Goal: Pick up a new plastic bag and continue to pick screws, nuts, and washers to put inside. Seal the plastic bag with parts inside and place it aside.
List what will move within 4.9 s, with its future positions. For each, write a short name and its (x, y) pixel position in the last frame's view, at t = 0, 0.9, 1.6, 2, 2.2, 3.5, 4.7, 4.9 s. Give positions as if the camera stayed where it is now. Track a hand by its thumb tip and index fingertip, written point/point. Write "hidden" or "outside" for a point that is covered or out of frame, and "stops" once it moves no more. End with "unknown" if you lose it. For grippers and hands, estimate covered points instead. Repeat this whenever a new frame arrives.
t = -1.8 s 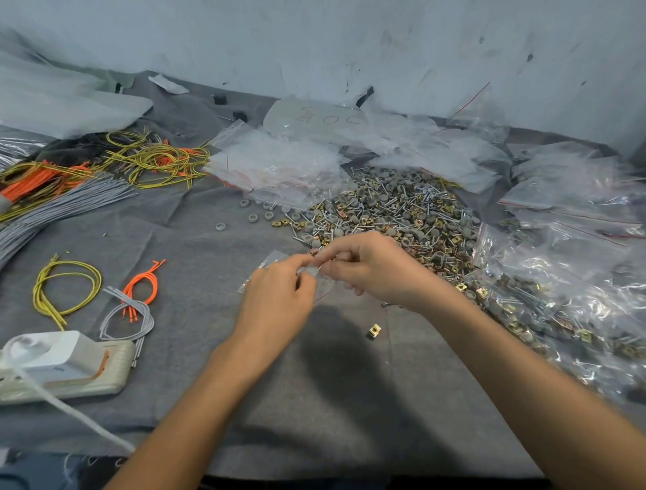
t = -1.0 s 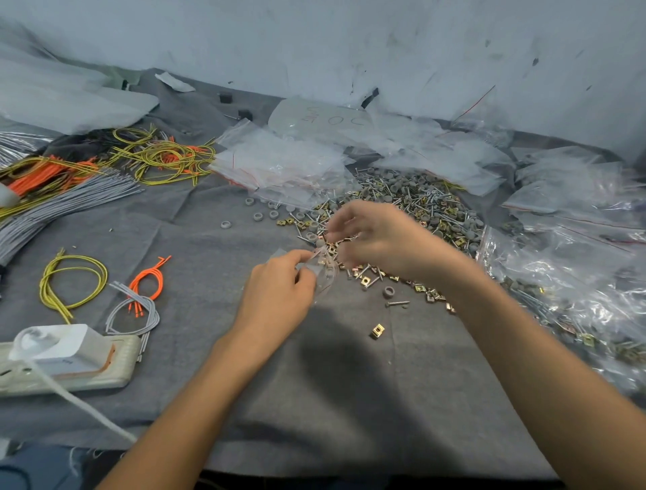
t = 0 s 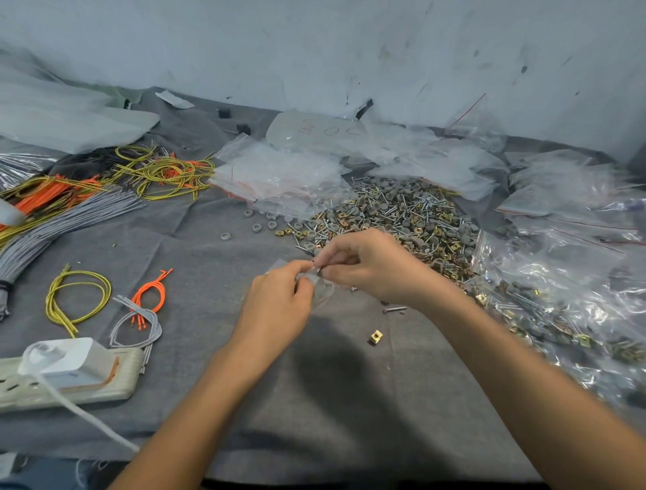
clear zip bag with red seal: (308, 282) (344, 251) (351, 262) (345, 276) (341, 284) (509, 287) hidden hidden
clear zip bag with red seal: hidden hidden hidden hidden hidden hidden (299, 189) (282, 194)
left hand: (302, 273)/(316, 257) (288, 244)/(294, 243) (326, 228)/(330, 228) (334, 232)/(336, 230) (339, 230)/(341, 232) (452, 320)/(443, 305) (288, 206)/(283, 202) (286, 209)/(288, 208)
right hand: (323, 274)/(316, 268) (354, 217)/(355, 225) (379, 243)/(370, 211) (339, 231)/(347, 233) (345, 232)/(353, 234) (524, 267)/(516, 273) (416, 350)/(415, 329) (393, 348)/(394, 329)

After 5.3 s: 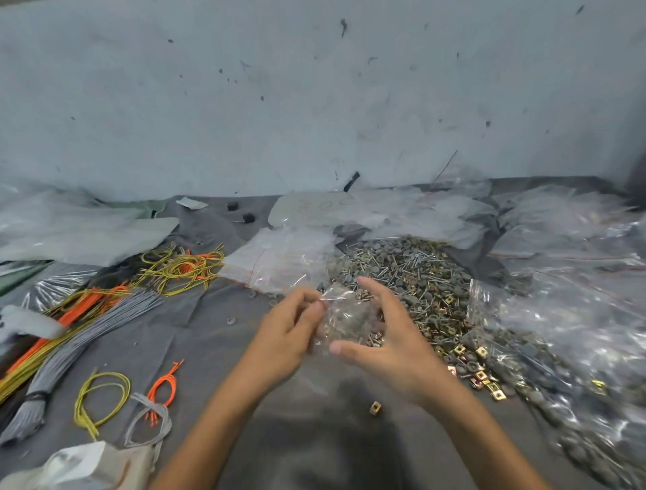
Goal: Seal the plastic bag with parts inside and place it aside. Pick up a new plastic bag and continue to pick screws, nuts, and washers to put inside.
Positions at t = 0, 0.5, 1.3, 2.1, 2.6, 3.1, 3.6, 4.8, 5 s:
clear zip bag with red seal: (345, 316) (325, 402) (308, 377) (307, 404) (273, 381) (286, 369) (277, 389) (262, 380) (262, 375)
left hand: (322, 305)/(327, 311) (289, 363)/(295, 348) (327, 396)/(309, 412) (302, 410)/(287, 411) (312, 423)/(316, 378) (307, 405)/(312, 377) (309, 416)/(322, 376) (307, 394)/(313, 368) (306, 391)/(311, 364)
right hand: (331, 348)/(349, 285) (326, 349)/(333, 353) (292, 411)/(302, 394) (295, 408)/(317, 416) (315, 405)/(297, 404) (301, 416)/(327, 394) (316, 419)/(310, 429) (361, 347)/(358, 351) (366, 352)/(367, 358)

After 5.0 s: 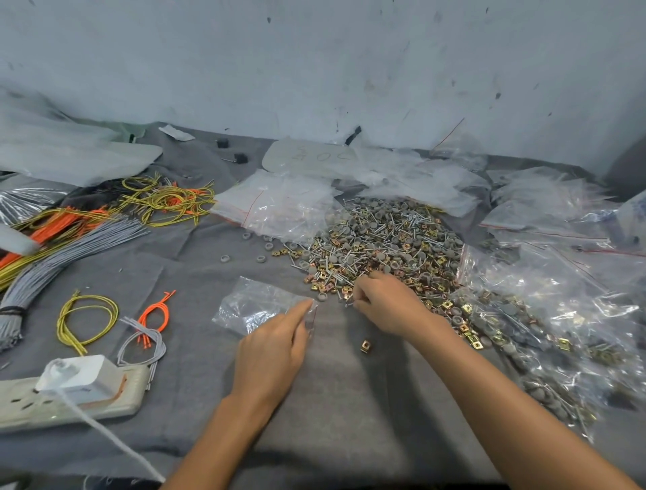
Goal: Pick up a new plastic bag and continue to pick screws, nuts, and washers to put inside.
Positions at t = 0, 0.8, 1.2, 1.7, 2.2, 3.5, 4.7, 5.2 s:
left hand: (304, 325)/(310, 302) (293, 316)/(299, 294) (295, 316)/(301, 294) (297, 317)/(303, 296) (299, 319)/(304, 297) (304, 321)/(304, 295) (300, 327)/(299, 299) (298, 327)/(300, 299)
right hand: (361, 298)/(361, 303) (301, 316)/(299, 316) (322, 302)/(317, 300) (356, 286)/(357, 292) (329, 323)/(326, 323) (334, 291)/(346, 296) (302, 319)/(308, 310) (331, 272)/(339, 274)

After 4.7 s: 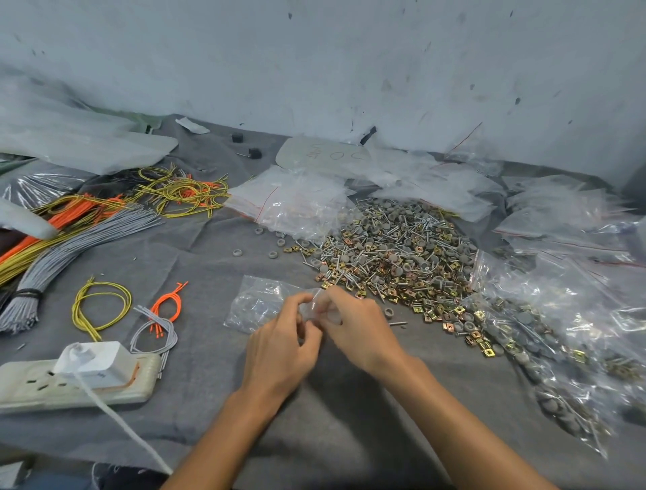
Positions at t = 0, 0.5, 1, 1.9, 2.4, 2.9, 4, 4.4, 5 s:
right hand: (313, 316)/(320, 308) (343, 271)/(351, 274) (353, 278)/(356, 280) (339, 324)/(339, 325) (323, 319)/(320, 310) (318, 321)/(307, 309) (332, 317)/(319, 315) (354, 288)/(358, 292) (339, 328)/(338, 324)

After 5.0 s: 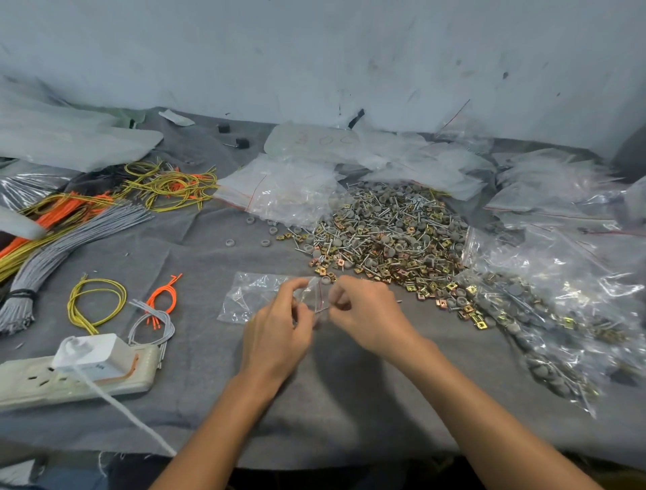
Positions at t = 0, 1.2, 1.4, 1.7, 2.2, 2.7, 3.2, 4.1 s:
right hand: (333, 309)/(332, 305) (375, 245)/(386, 235) (361, 274)/(364, 259) (348, 286)/(347, 266) (361, 271)/(358, 272) (357, 281)/(348, 276) (355, 276)/(358, 281) (374, 255)/(369, 253)

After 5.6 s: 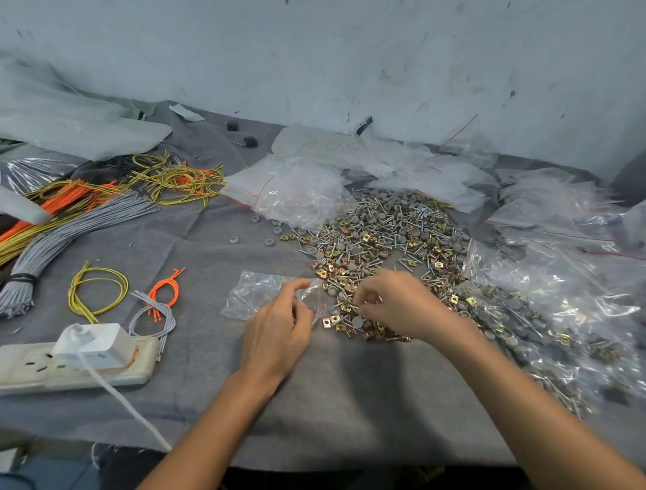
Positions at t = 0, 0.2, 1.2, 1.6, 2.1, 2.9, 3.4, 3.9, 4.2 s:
left hand: (301, 303)/(310, 280) (301, 303)/(310, 282) (301, 304)/(308, 280) (301, 302)/(310, 281) (301, 303)/(310, 281) (300, 303)/(307, 281) (301, 299)/(301, 278) (298, 295)/(296, 267) (296, 297)/(296, 272)
right hand: (361, 308)/(358, 308) (357, 321)/(359, 318) (355, 269)/(356, 269) (362, 279)/(373, 284) (351, 274)/(355, 280) (312, 311)/(302, 303) (368, 277)/(367, 268) (367, 276)/(367, 278) (362, 267)/(361, 271)

